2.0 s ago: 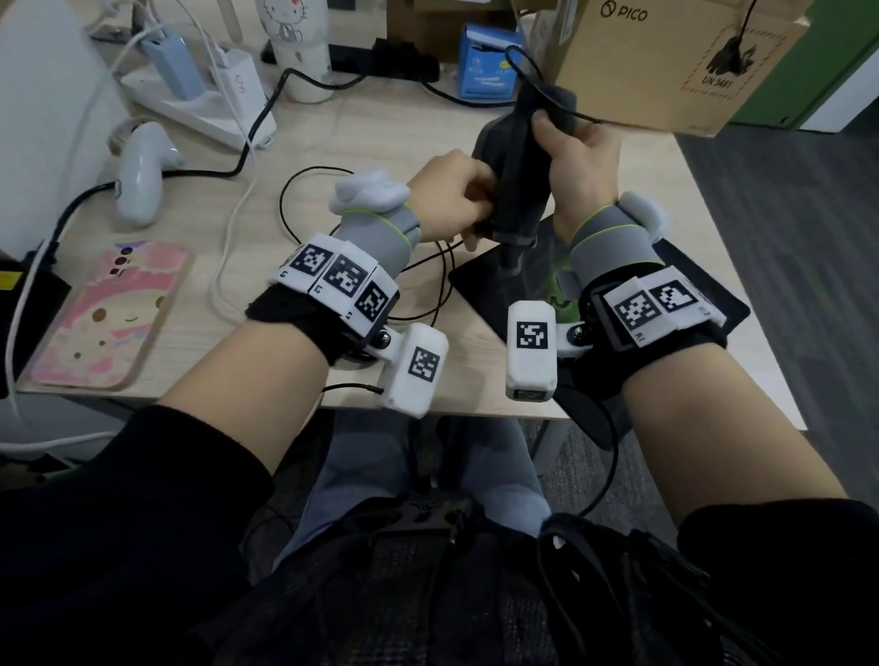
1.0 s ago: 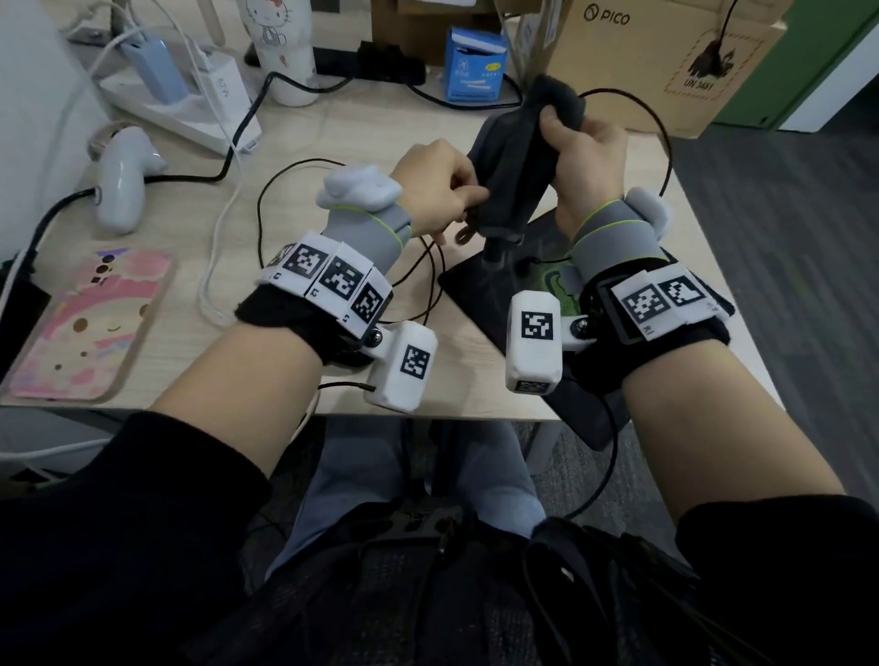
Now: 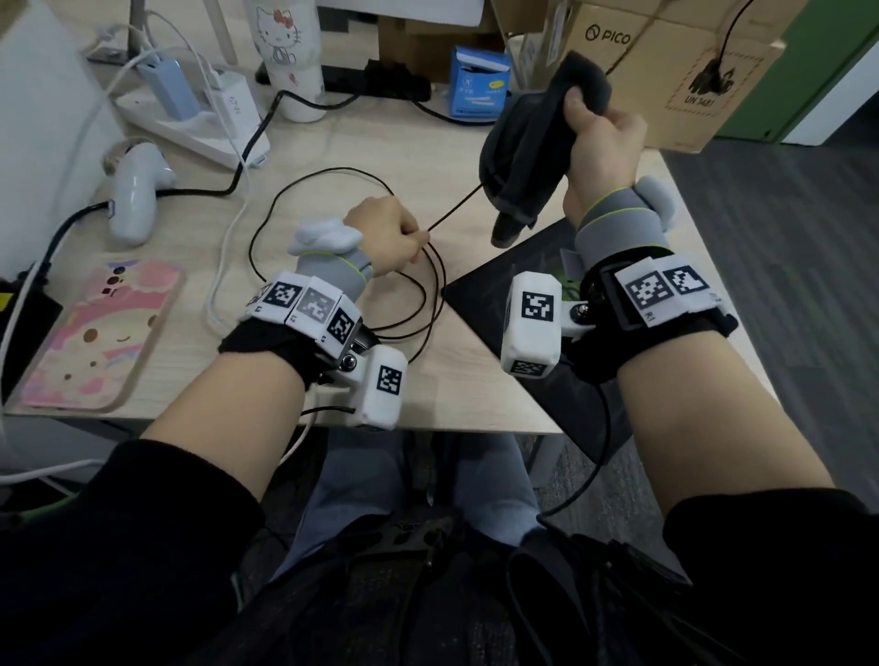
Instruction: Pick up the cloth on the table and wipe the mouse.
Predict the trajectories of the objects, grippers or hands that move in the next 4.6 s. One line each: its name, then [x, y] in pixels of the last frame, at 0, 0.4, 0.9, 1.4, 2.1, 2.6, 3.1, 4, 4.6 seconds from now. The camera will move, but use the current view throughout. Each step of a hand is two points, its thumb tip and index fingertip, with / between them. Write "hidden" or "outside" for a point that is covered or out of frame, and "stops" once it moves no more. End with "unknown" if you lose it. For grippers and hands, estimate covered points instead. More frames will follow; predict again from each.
dark gray cloth: [530, 148] [514, 162] [505, 179] [504, 198] [486, 223] [474, 239] [480, 250] [470, 257] [472, 258]
black mouse cable with USB plug: [416, 275] [420, 274] [419, 284] [427, 290] [409, 282] [394, 290] [399, 297] [397, 306] [396, 304]
left hand: [423, 232]/[419, 257] [482, 194]/[482, 213] [459, 244]/[452, 245] [500, 229]/[485, 245] [467, 178]/[483, 136] [465, 192]/[475, 166] [470, 210]/[469, 187] [471, 213]/[465, 202] [445, 208]/[448, 210]
right hand: [558, 102]/[554, 113] [530, 117]/[523, 124] [530, 134]/[523, 134] [495, 143]/[505, 144] [477, 160]/[467, 174] [468, 170]/[464, 188] [479, 149]/[486, 209] [482, 161]/[506, 202] [455, 182]/[466, 213]

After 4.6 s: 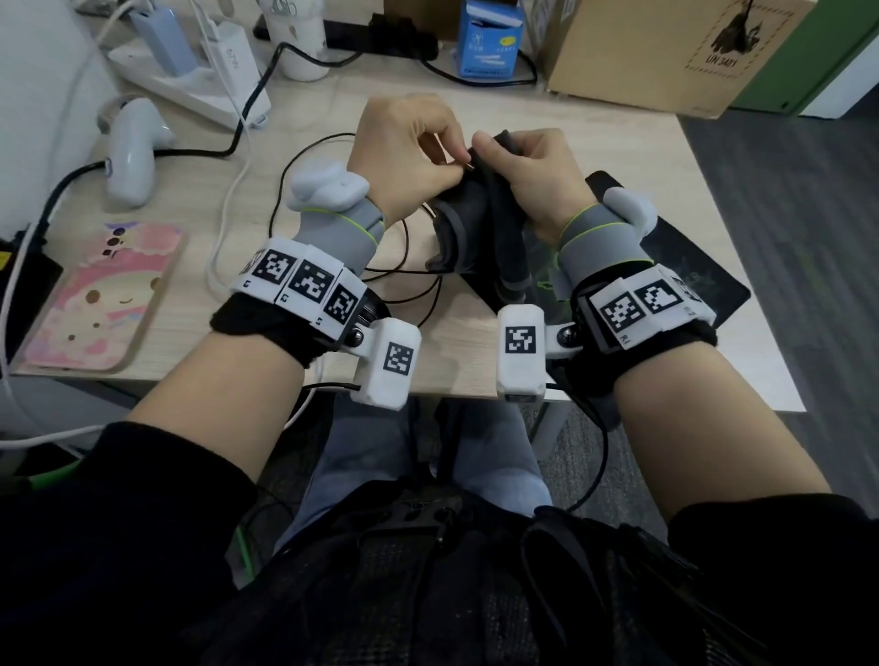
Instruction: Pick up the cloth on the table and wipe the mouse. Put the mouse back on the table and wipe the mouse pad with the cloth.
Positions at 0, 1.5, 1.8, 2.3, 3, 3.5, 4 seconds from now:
dark gray cloth: [482, 220] [472, 204] [480, 175] [471, 169] [554, 236] [615, 266] [650, 307]
black mouse cable with USB plug: [407, 261] [398, 240] [379, 213] [365, 208] stops
black mouse pad with green logo: [659, 261] [659, 261] [659, 261] [659, 261] [659, 261] [659, 261] [584, 283]
left hand: [455, 166]/[458, 168] [416, 153]/[414, 157] [318, 136]/[326, 131] [361, 164]/[361, 139] [566, 187]/[544, 186] [618, 205]/[596, 210] [478, 268]/[477, 289]
right hand: [466, 138]/[477, 172] [491, 120]/[486, 156] [515, 97]/[504, 113] [498, 90]/[488, 106] [599, 147]/[564, 183] [645, 236]/[629, 231] [653, 249]/[676, 272]

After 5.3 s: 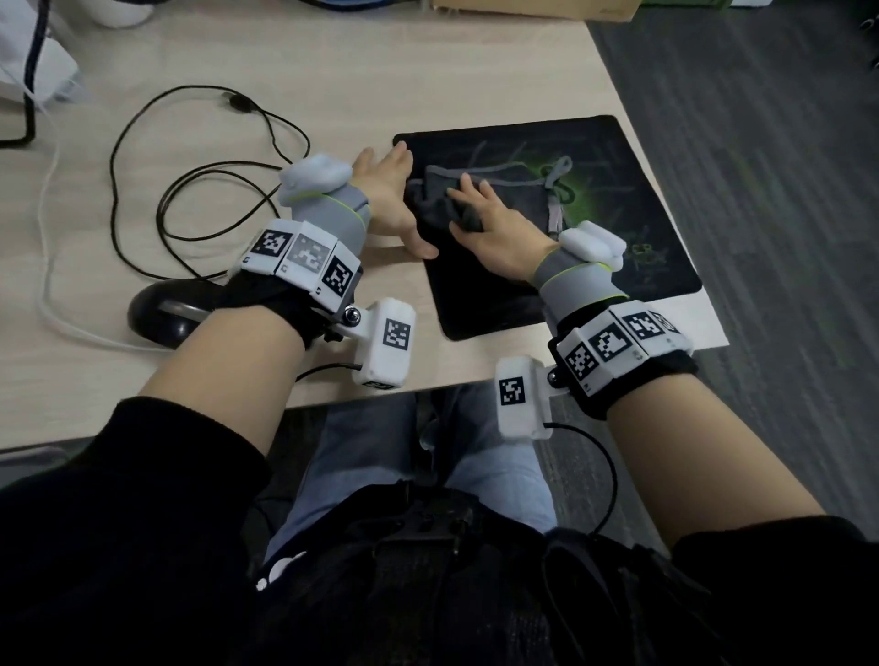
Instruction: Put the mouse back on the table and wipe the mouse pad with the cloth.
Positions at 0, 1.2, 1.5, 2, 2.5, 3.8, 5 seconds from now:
dark gray cloth: [497, 192] [473, 143] [449, 141] [431, 127] [434, 126] [440, 166] [443, 147]
right hand: [450, 224]/[448, 183] [467, 176]/[471, 138] [446, 171]/[444, 141] [429, 166]/[413, 128] [423, 163]/[414, 124] [458, 184]/[424, 158] [443, 167]/[426, 150]

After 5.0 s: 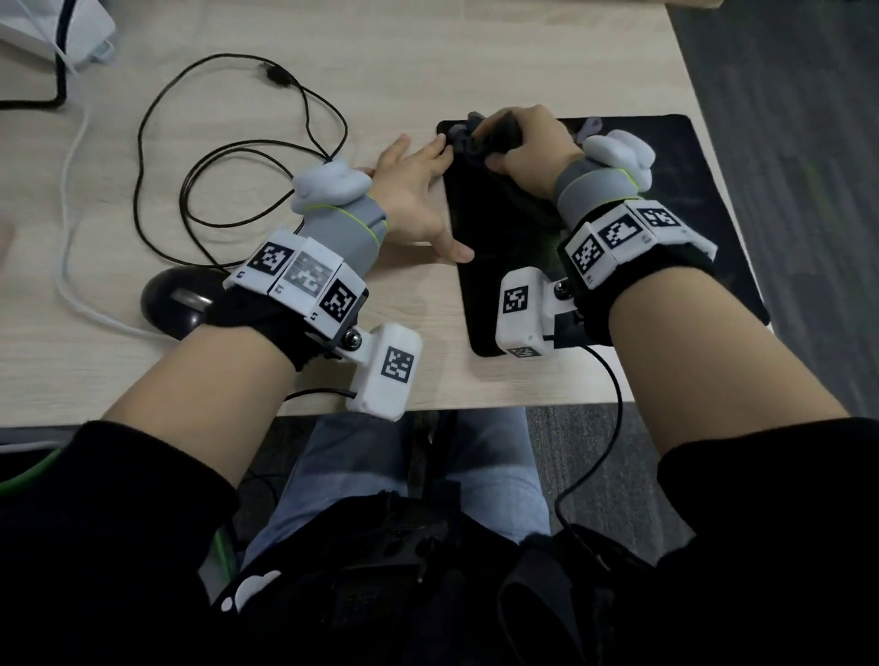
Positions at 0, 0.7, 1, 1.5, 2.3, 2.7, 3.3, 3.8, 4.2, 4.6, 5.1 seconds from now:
dark gray cloth: [492, 140] [490, 159] [491, 177] [505, 193] [522, 184] [486, 200] [483, 210] [488, 226] [495, 245] [509, 252] [520, 250]
left hand: [469, 257]/[448, 144] [466, 258]/[445, 143] [466, 258]/[447, 144] [466, 255]/[445, 142] [470, 313]/[449, 186] [463, 314]/[451, 179] [465, 314]/[446, 173] [461, 305]/[444, 169] [458, 297]/[446, 176] [459, 298]/[459, 193] [450, 304]/[457, 211]
right hand: [490, 163]/[473, 141] [485, 180]/[474, 160] [480, 199]/[465, 177] [482, 207]/[482, 182] [492, 191]/[493, 209] [462, 203]/[456, 208] [471, 198]/[457, 206] [481, 203]/[465, 219] [484, 221]/[472, 235] [488, 227]/[478, 241] [471, 298]/[494, 228]

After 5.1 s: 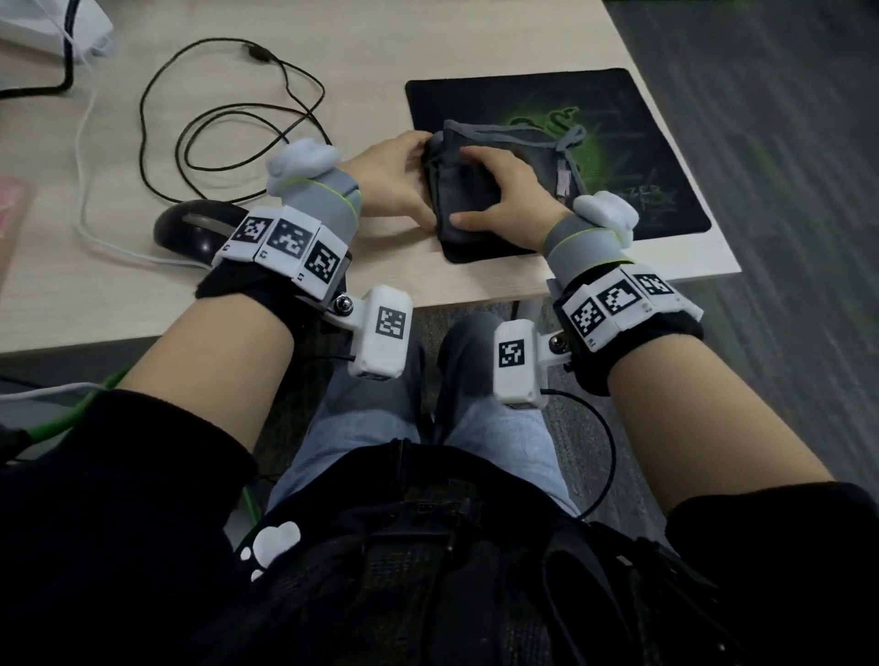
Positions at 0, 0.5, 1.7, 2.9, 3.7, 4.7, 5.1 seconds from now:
dark gray cloth: [488, 172] [496, 161] [473, 154] [436, 107] [451, 137] [478, 228] [484, 215]
left hand: [432, 225]/[429, 147] [443, 227]/[415, 143] [448, 213]/[415, 103] [437, 190]/[391, 64] [439, 182]/[412, 115] [406, 185]/[420, 149] [404, 181]/[425, 149]
right hand: [449, 217]/[463, 159] [463, 189]/[488, 138] [442, 195]/[475, 125] [409, 94]/[450, 74] [438, 154]/[437, 128] [450, 231]/[472, 246] [451, 208]/[473, 226]

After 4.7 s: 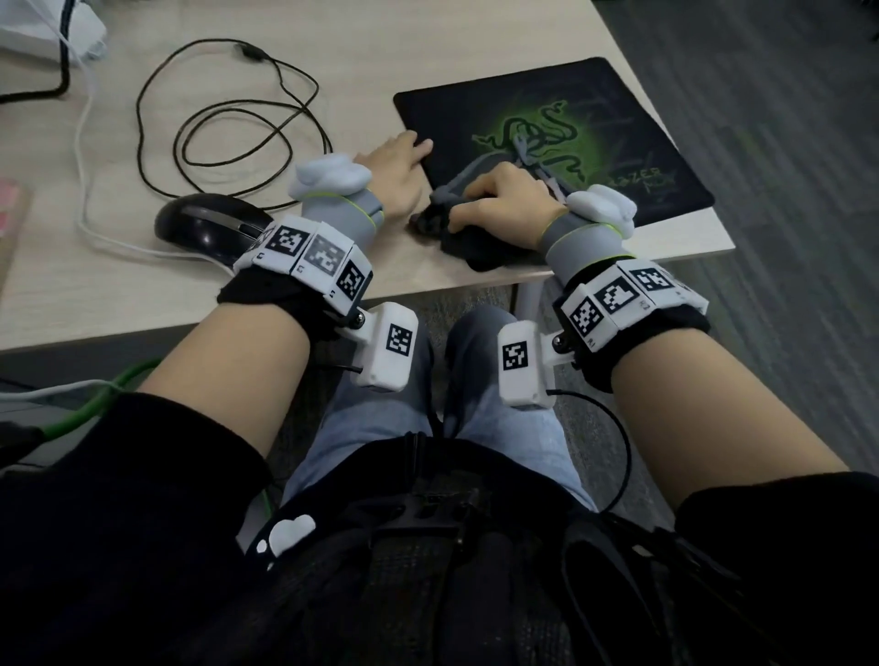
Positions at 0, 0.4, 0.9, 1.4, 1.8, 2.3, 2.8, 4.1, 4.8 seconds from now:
dark gray cloth: [474, 213] [479, 201] [556, 191] [550, 196] [523, 197] [507, 204] [500, 209] [525, 181] [504, 140]
left hand: [401, 175]/[413, 140] [399, 171]/[419, 139] [450, 191]/[422, 141] [443, 187]/[414, 142] [444, 185]/[421, 140] [451, 203]/[418, 150] [454, 214]/[423, 155] [447, 212]/[416, 132] [458, 173]/[420, 99]
right hand: [446, 217]/[469, 231] [446, 194]/[469, 212] [535, 182]/[557, 205] [525, 200]/[550, 185] [506, 203]/[530, 182] [493, 218]/[510, 192] [480, 233]/[502, 200] [511, 192]/[521, 174] [476, 160]/[482, 125]

